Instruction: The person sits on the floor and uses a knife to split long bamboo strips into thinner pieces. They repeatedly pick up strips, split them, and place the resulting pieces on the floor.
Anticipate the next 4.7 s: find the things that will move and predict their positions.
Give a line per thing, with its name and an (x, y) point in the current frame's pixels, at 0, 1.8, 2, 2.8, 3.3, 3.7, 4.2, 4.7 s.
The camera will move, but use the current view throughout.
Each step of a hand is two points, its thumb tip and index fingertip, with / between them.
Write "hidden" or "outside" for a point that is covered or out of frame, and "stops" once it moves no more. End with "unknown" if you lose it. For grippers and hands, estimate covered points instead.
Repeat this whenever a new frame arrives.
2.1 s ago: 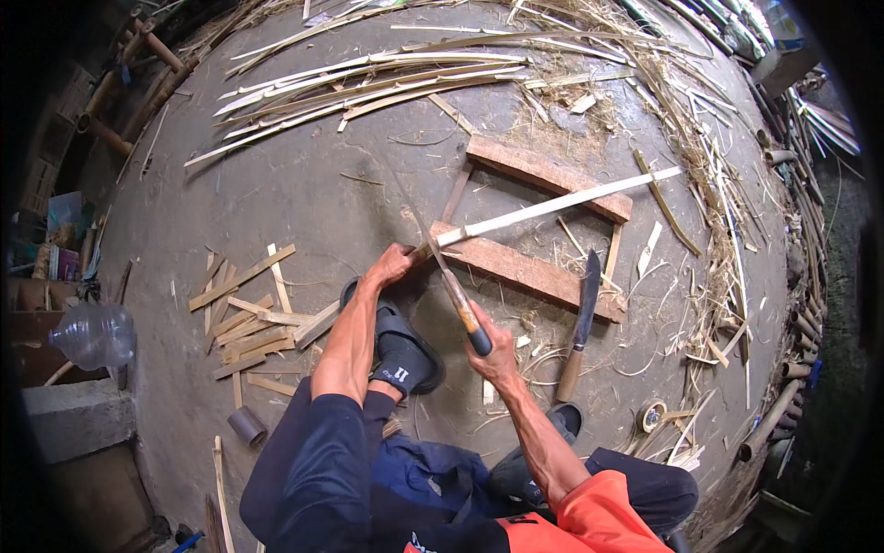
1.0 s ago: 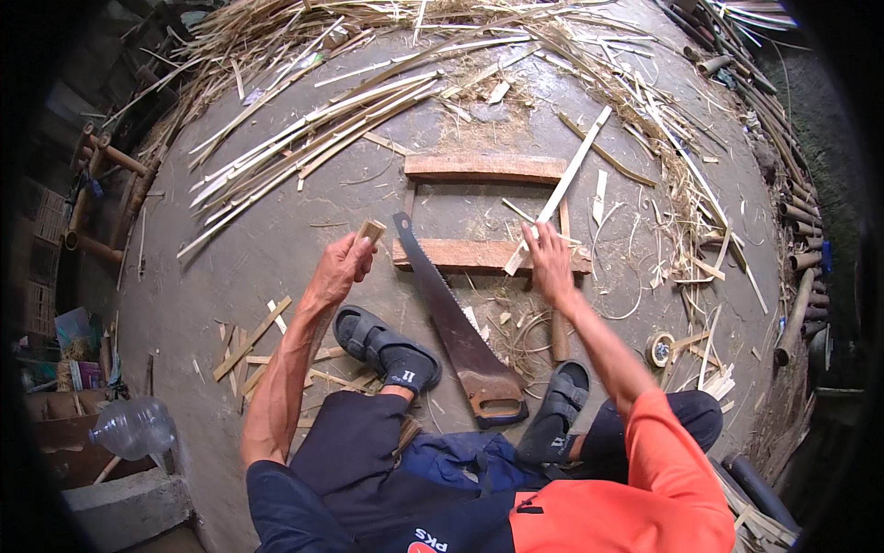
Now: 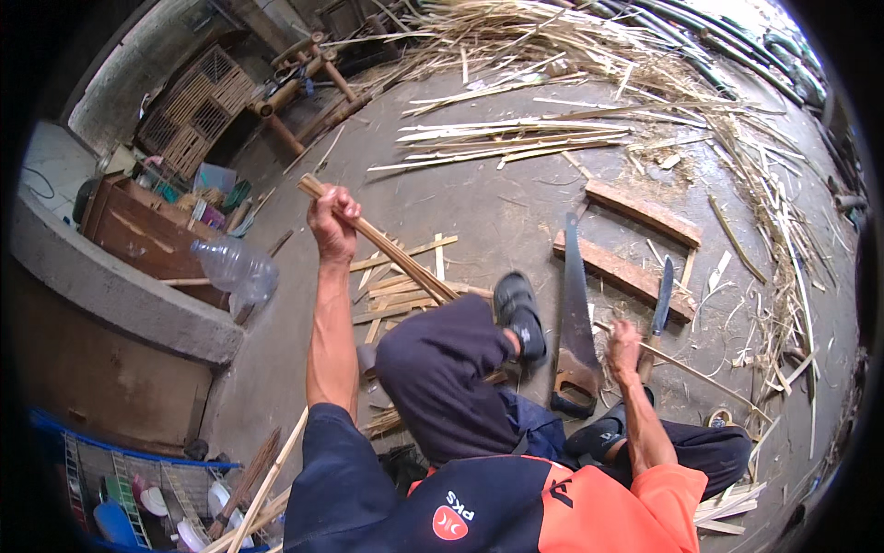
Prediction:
large knife with wooden handle: (660, 310) (660, 310) (660, 310) (660, 310) (660, 310) (660, 310) (660, 310) (660, 334)
long pale bamboo strip: (684, 368) (687, 380) (686, 396) (692, 398) (700, 399) (709, 404) stops
bunch of short bamboo slats: (380, 242) (462, 291) stops
short flat bamboo slat: hidden (491, 272) (448, 283) (438, 308) (440, 323) (449, 319) (503, 158) (624, 300)
left hand: (335, 191)/(337, 193) (387, 226)/(400, 224) (365, 233)/(378, 233) (441, 363)/(428, 355) (433, 369)/(432, 370) (449, 345)/(455, 347) (504, 199)/(522, 203) (616, 319)/(620, 328)
right hand: (614, 334)/(613, 318) (627, 360)/(635, 337) (630, 370)/(632, 365) (598, 393)/(595, 384) (588, 419)/(586, 409) (575, 416)/(575, 407) (653, 356)/(662, 352) (650, 342)/(658, 340)

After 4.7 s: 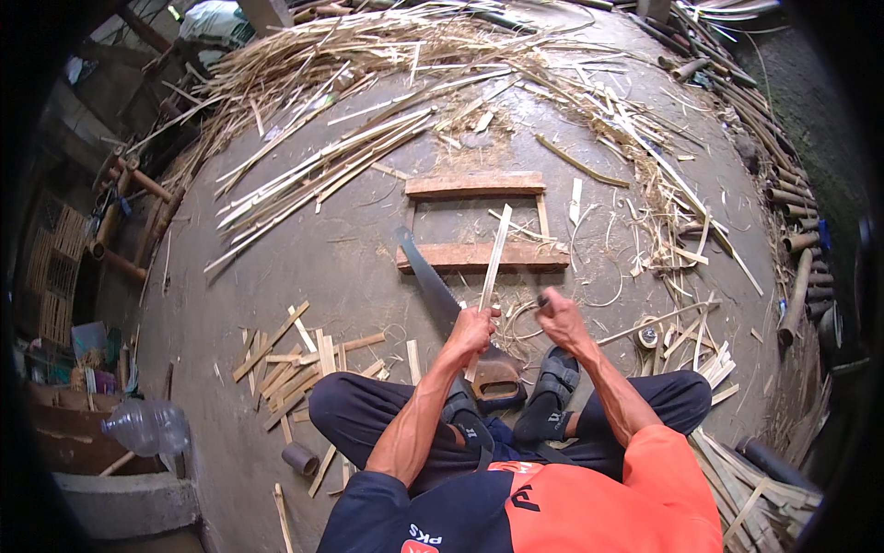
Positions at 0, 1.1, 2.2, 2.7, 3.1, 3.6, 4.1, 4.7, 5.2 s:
large knife with wooden handle: (543, 299) (631, 223) (445, 260) (471, 266) (446, 265) (443, 268) (443, 262) (456, 255) (459, 284)
short flat bamboo slat: (489, 288) (504, 303) (430, 240) (422, 241) (421, 235) (416, 241) stops
left hand: (489, 312)/(498, 316) (497, 342)/(513, 352) (407, 215)/(422, 233) (385, 225)/(409, 239) (402, 204)/(415, 223) (392, 208)/(409, 228) (395, 216)/(410, 237) (384, 219)/(399, 239) (387, 215)/(402, 235)
right hand: (537, 312)/(543, 305) (636, 245)/(632, 243) (454, 274)/(466, 280) (467, 282)/(477, 284) (460, 275)/(468, 282) (459, 279)/(469, 285) (456, 273)/(463, 284) (458, 278)/(468, 285) (473, 290)/(482, 298)

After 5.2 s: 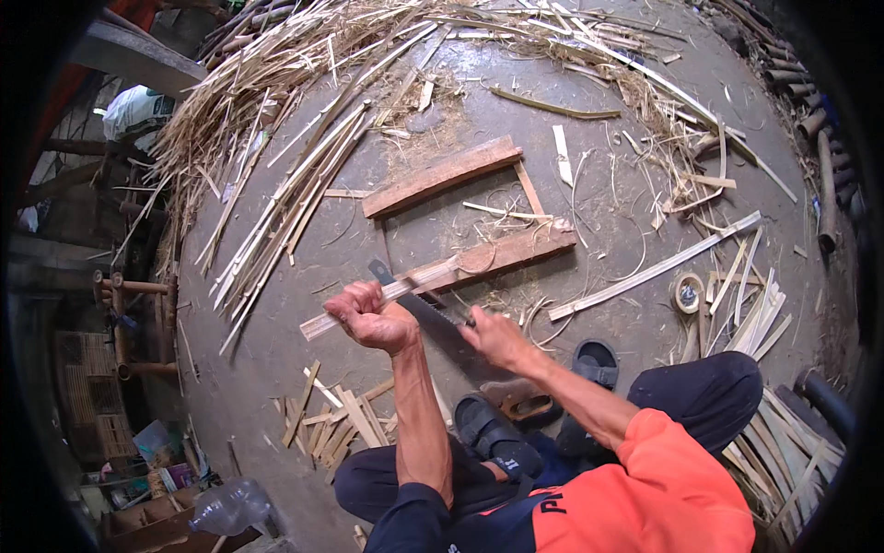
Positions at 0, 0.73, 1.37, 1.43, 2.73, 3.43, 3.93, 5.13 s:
large knife with wooden handle: (453, 311) (495, 298) (473, 286) (479, 262) (519, 302) (527, 301) (495, 268) (499, 310)
short flat bamboo slat: (385, 294) (390, 273) (466, 343) (462, 364) (491, 406) (421, 320) (358, 292) (390, 321)
left hand: (326, 300)/(354, 311) (366, 259)/(381, 261) (471, 316)/(486, 324) (478, 342)/(491, 351) (501, 377)/(515, 383) (426, 320)/(433, 295) (325, 304)/(334, 291) (357, 327)/(360, 318)
right hand: (470, 315)/(484, 317) (498, 318)/(511, 329) (535, 255)/(529, 250) (545, 236)/(537, 229) (574, 296)/(563, 281) (522, 362)/(528, 349) (501, 319)/(513, 293) (513, 338)/(513, 316)

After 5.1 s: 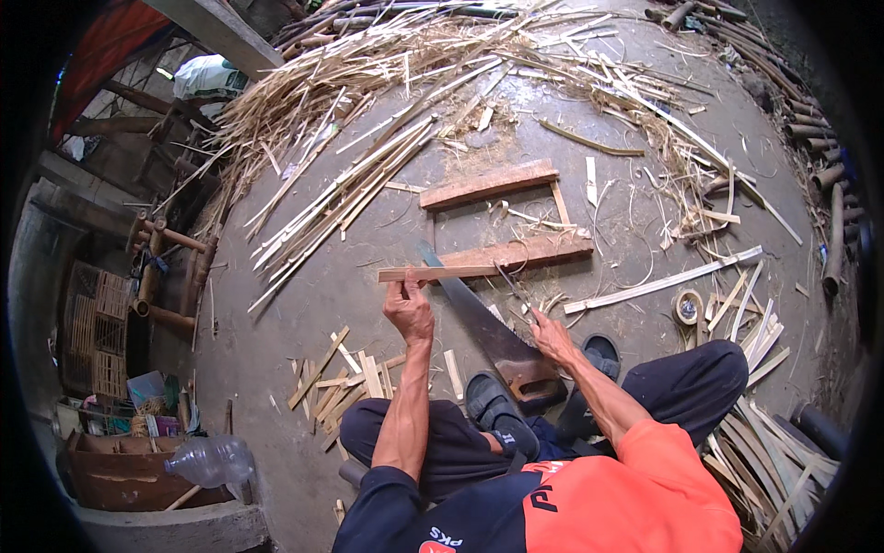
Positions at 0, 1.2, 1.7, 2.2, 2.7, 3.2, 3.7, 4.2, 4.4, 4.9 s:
large knife with wooden handle: (522, 300) (509, 262) (504, 279) (524, 289) (500, 285) (506, 291) (555, 252) (640, 258) (607, 261) (608, 269)
bunch of short bamboo slats: (373, 377) (373, 377) (373, 377) (373, 377) (373, 377) (373, 377) (373, 377) (373, 377) (373, 377) (393, 382)
short flat bamboo slat: (437, 274) (430, 220) (432, 237) (427, 244) (421, 248) (410, 256) (498, 260) (220, 332) (323, 378) hidden
left hand: (409, 272)/(412, 269) (441, 222)/(442, 217) (429, 228)/(425, 229) (415, 228)/(413, 232) (411, 232)/(411, 239) (409, 229)/(411, 238) (490, 244)/(498, 255) (249, 343)/(253, 323) (332, 399)/(319, 389) (410, 400)/(384, 400)
right hand: (531, 325)/(533, 308) (518, 297)/(513, 279) (510, 305)/(504, 282) (536, 314)/(534, 296) (508, 303)/(505, 281) (530, 306)/(525, 289) (566, 271)/(558, 247) (624, 254)/(623, 228) (612, 290)/(610, 255) (631, 313)/(635, 279)

